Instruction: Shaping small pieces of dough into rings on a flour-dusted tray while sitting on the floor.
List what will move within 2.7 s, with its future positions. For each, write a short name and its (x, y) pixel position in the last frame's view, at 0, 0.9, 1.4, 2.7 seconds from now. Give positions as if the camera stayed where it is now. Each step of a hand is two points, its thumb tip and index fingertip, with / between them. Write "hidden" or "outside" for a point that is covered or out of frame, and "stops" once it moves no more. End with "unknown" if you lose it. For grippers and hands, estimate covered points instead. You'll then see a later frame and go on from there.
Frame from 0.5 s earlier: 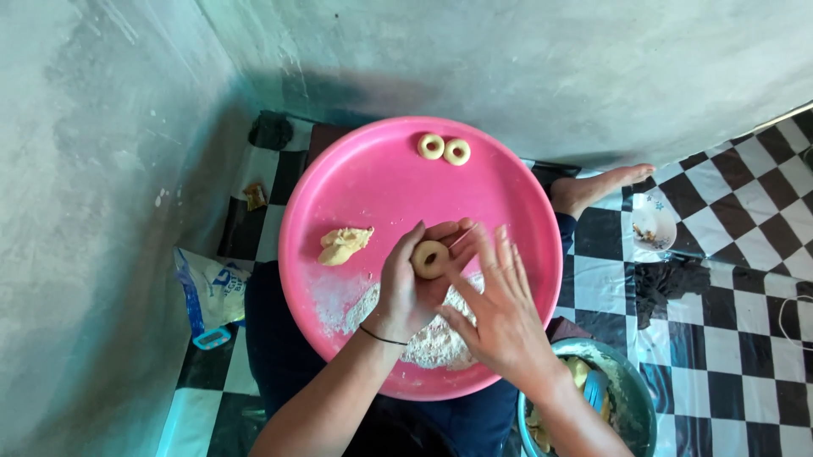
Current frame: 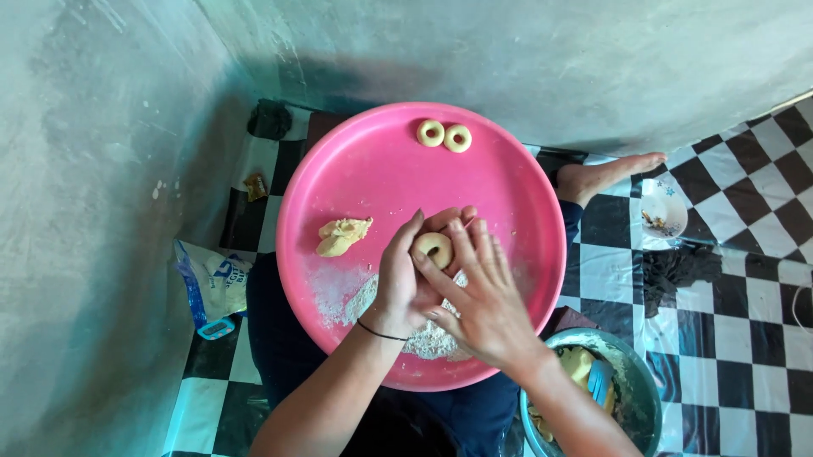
dough ring: (433, 251) (451, 262) (468, 282) (470, 280)
left hand: (420, 210)/(455, 212) (448, 223)/(479, 223) (470, 250)/(491, 261) (467, 251)/(487, 220)
right hand: (424, 310)/(420, 257) (469, 304)/(467, 260) (466, 298)/(471, 278) (492, 286)/(473, 256)

